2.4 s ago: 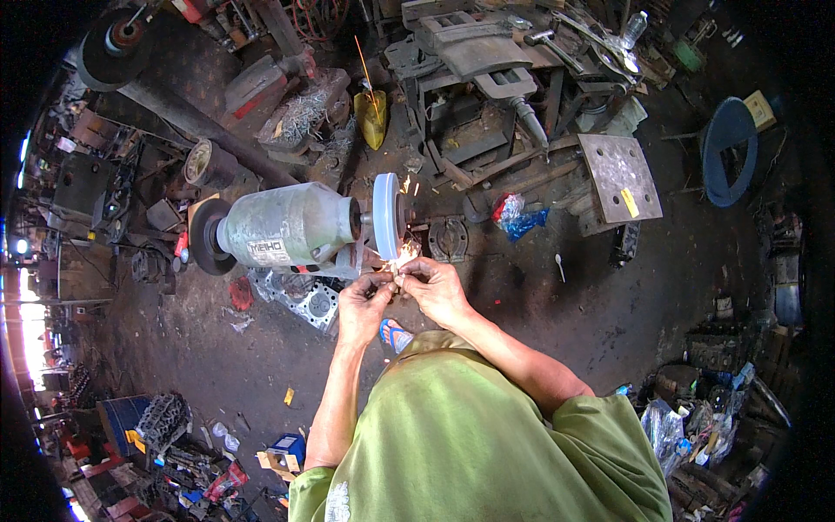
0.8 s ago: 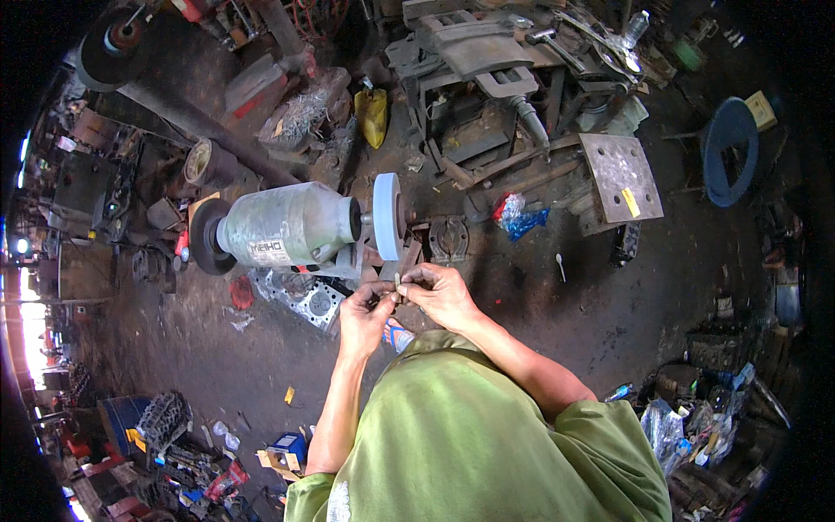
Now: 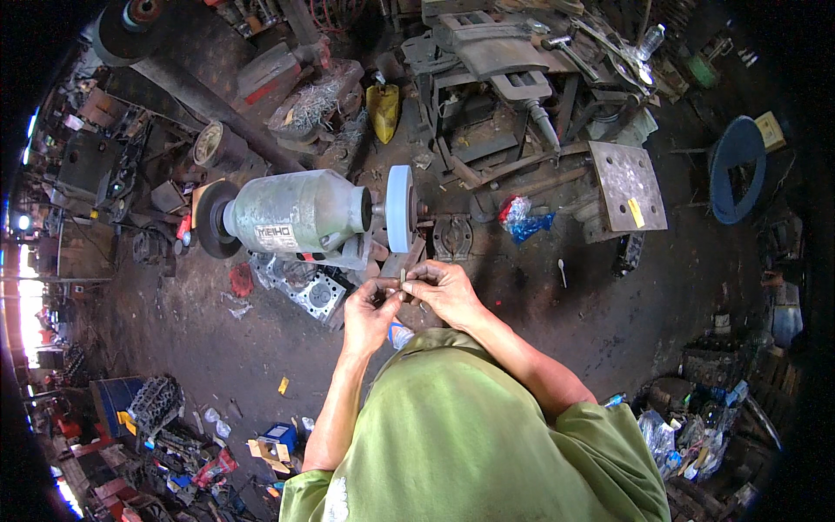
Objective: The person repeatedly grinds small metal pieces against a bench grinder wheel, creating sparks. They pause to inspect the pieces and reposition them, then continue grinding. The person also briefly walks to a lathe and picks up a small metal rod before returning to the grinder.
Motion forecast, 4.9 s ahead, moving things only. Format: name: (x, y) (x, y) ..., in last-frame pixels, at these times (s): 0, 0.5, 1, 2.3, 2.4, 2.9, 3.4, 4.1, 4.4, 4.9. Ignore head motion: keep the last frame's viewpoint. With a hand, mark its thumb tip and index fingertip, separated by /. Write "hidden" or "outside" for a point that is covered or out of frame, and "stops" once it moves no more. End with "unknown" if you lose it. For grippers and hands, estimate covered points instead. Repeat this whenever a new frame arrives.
slim steel tool bit: (402, 278) (402, 268) (401, 264) (398, 274) (399, 274) (396, 282) (396, 287) (387, 285) (383, 291) (346, 298)
left hand: (401, 296)/(397, 286) (399, 284)/(398, 276) (398, 280)/(398, 272) (396, 291)/(395, 283) (395, 292)/(395, 283) (396, 291)/(392, 283) (396, 295)/(392, 285) (390, 299)/(387, 289) (383, 300)/(384, 294) (349, 306)/(349, 302)
right hand: (406, 286)/(406, 284) (406, 275)/(406, 272) (406, 272)/(405, 268) (401, 283)/(403, 280) (402, 282)/(404, 280) (404, 288)/(401, 281) (403, 289)/(402, 284) (398, 293)/(395, 289) (397, 299)/(392, 292) (402, 302)/(399, 294)

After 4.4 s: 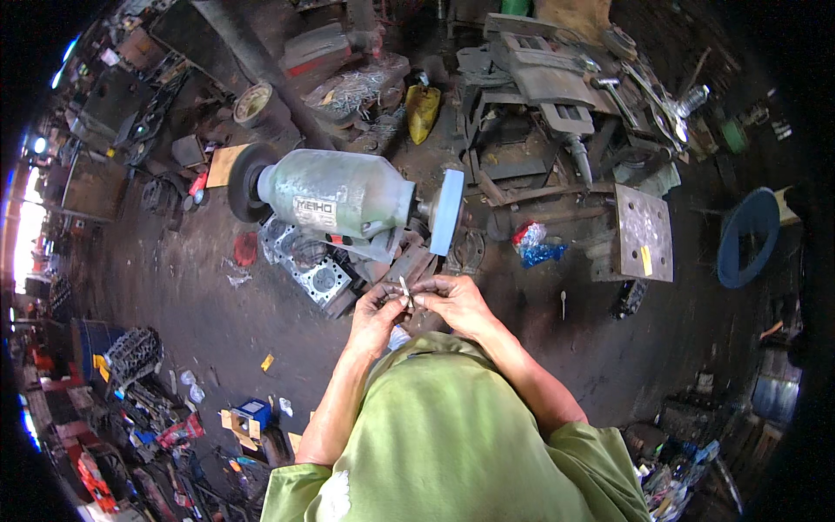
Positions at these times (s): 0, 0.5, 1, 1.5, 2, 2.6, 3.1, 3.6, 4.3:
slim steel tool bit: (404, 288) (364, 288) (238, 279) (220, 135) (222, 127) (226, 117) (193, 278) (218, 345) (223, 376)
left hand: (404, 297)/(405, 292) (365, 297)/(365, 292) (240, 285)/(241, 283) (212, 145)/(210, 141) (270, 114)/(275, 110) (225, 126)/(227, 128) (200, 286)/(199, 286) (222, 350)/(225, 350) (223, 374)/(224, 375)
right hand: (417, 299)/(413, 291) (420, 302)/(418, 294) (470, 313)/(471, 309) (501, 348)/(501, 349) (467, 407)/(464, 407) (468, 384)/(467, 386) (485, 331)/(485, 329) (457, 331)/(458, 329) (342, 281)/(351, 264)

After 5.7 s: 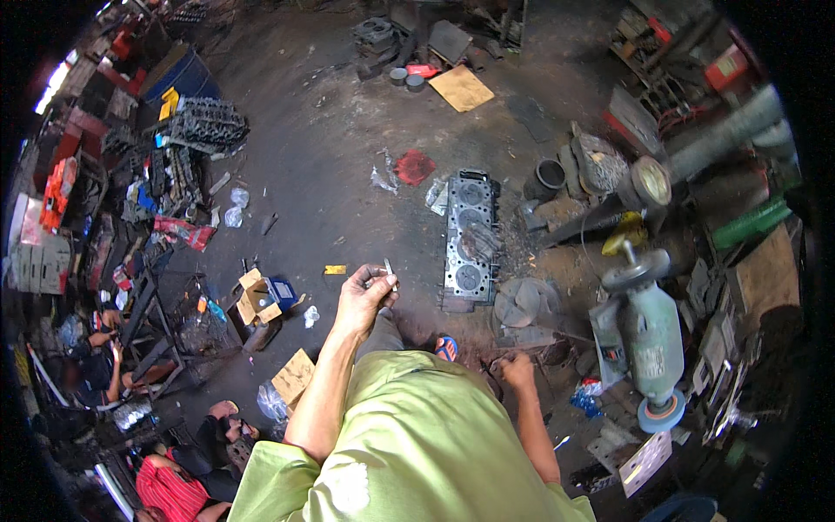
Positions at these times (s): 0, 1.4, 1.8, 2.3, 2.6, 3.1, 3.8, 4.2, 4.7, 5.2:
slim steel tool bit: (388, 268) (263, 89) (255, 49) (267, 13) outside outside outside outside outside outside
left hand: (393, 277)/(389, 275) (264, 91)/(265, 92) (254, 51)/(255, 52) (267, 15)/(267, 16) outside outside outside outside outside outside
right hand: (500, 360)/(503, 357) (399, 90)/(405, 93) (373, 99)/(378, 103) (354, 63)/(359, 67) (347, 7)/(351, 10) (364, 13)/(364, 18) outside outside outside outside

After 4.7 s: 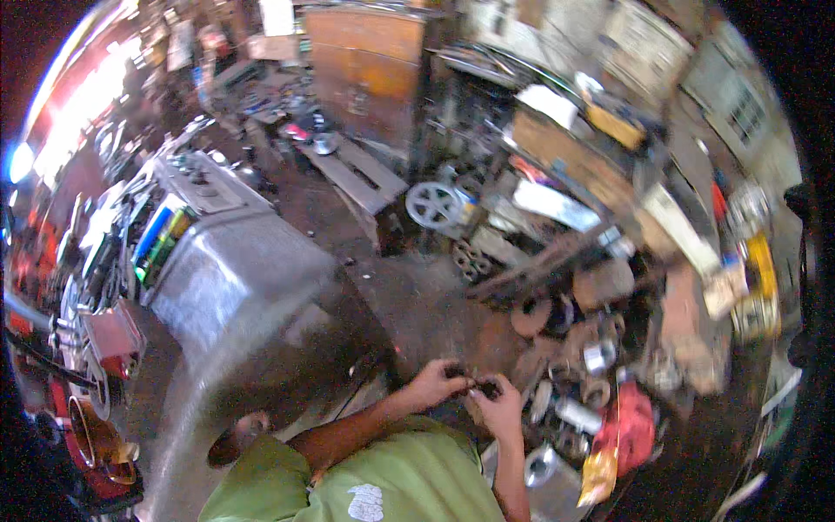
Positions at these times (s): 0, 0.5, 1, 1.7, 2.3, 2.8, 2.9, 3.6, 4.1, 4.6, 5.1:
slim steel tool bit: (470, 382) (463, 239) (332, 157) (197, 185) (103, 223) stops
small clear plastic bag: hidden hidden (97, 233) (97, 233) (97, 233) (97, 233) (97, 233) (94, 255) hidden hidden hidden
left hand: (470, 382)/(470, 376) (464, 244)/(458, 244) (373, 237)/(369, 241) (341, 238)/(336, 245) (344, 223)/(346, 236) (164, 161)/(156, 169) (135, 174)/(129, 181) (106, 259)/(99, 261) (96, 271)/(87, 287) (108, 246)/(101, 252) (114, 256)/(109, 265)
right hand: (471, 391)/(478, 381) (472, 244)/(470, 238) (343, 157)/(339, 155) (132, 168)/(128, 168) (101, 219)/(98, 223) (106, 206)/(97, 206) stops

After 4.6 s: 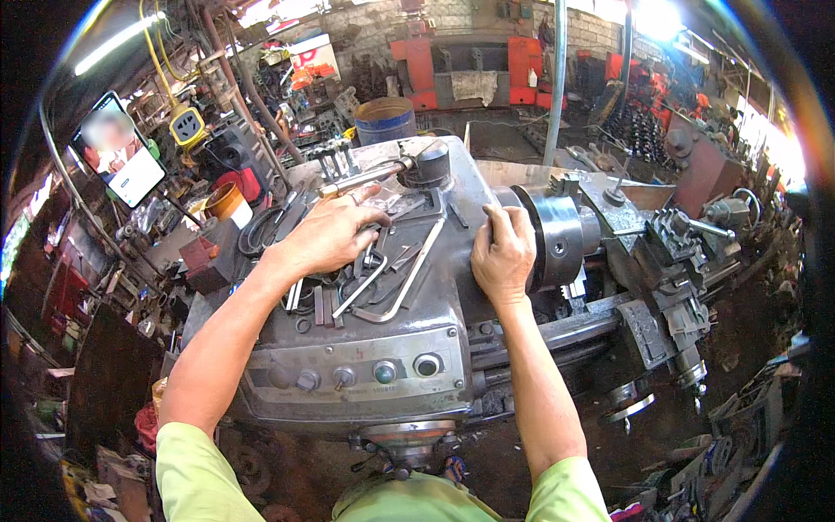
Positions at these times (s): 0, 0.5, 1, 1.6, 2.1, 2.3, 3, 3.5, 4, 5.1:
short small metal rod: hidden hidden (316, 297) (226, 442) (212, 434) (208, 422) (208, 348) (234, 254) (256, 213) (261, 156)
left hand: (371, 233)/(384, 219) (388, 237)/(387, 228) (298, 311)/(305, 295) (222, 443)/(227, 443) (208, 434)/(216, 436) (205, 424)/(212, 425) (205, 345)/(209, 351) (226, 270)/(229, 275) (254, 211)/(257, 214) (260, 158)/(262, 159)
right hand: (488, 225)/(489, 208) (485, 224)/(488, 208) (498, 221)/(498, 201) (233, 465)/(235, 455) (213, 434)/(215, 434) (208, 421)/(211, 422) (207, 347)/(212, 345) (234, 254)/(235, 258) (256, 212)/(257, 215) (262, 154)/(262, 156)

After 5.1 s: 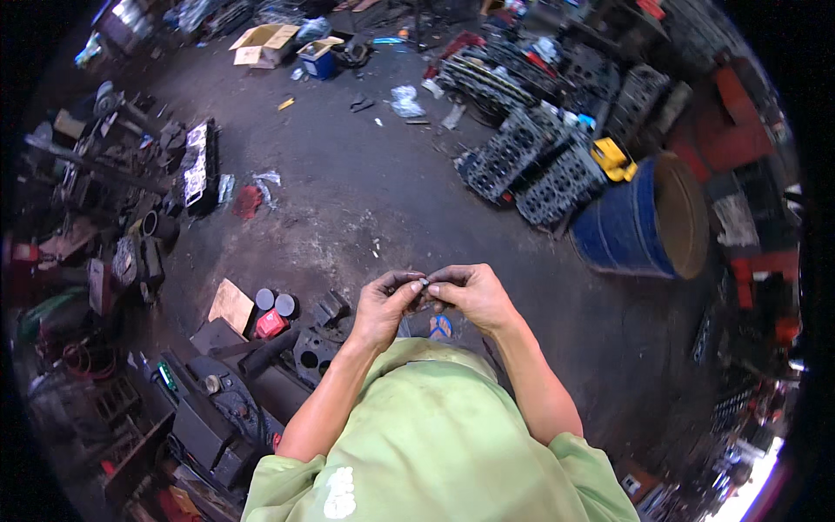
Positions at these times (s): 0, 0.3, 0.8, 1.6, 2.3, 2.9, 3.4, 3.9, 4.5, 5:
short small metal rod: (425, 282) (390, 205) (307, 85) (219, 41) (188, 36) (146, 45) (124, 71) (121, 78) (118, 83) (116, 87)
left hand: (418, 294)/(423, 288) (387, 209)/(389, 205) (303, 85)/(307, 88) (222, 43)/(223, 45) (186, 38)/(188, 41) (122, 97)/(121, 104) (122, 100)/(123, 101) (122, 78)/(122, 80) (120, 81)/(119, 85) (120, 82)/(118, 86)
right hand: (435, 299)/(428, 299) (394, 203)/(392, 207) (306, 83)/(308, 85) (221, 33)/(223, 36) (187, 33)/(187, 34) (146, 44)/(147, 45) (124, 69)/(125, 71) (120, 77)/(121, 79) (118, 82)/(118, 83) (116, 86)/(117, 87)

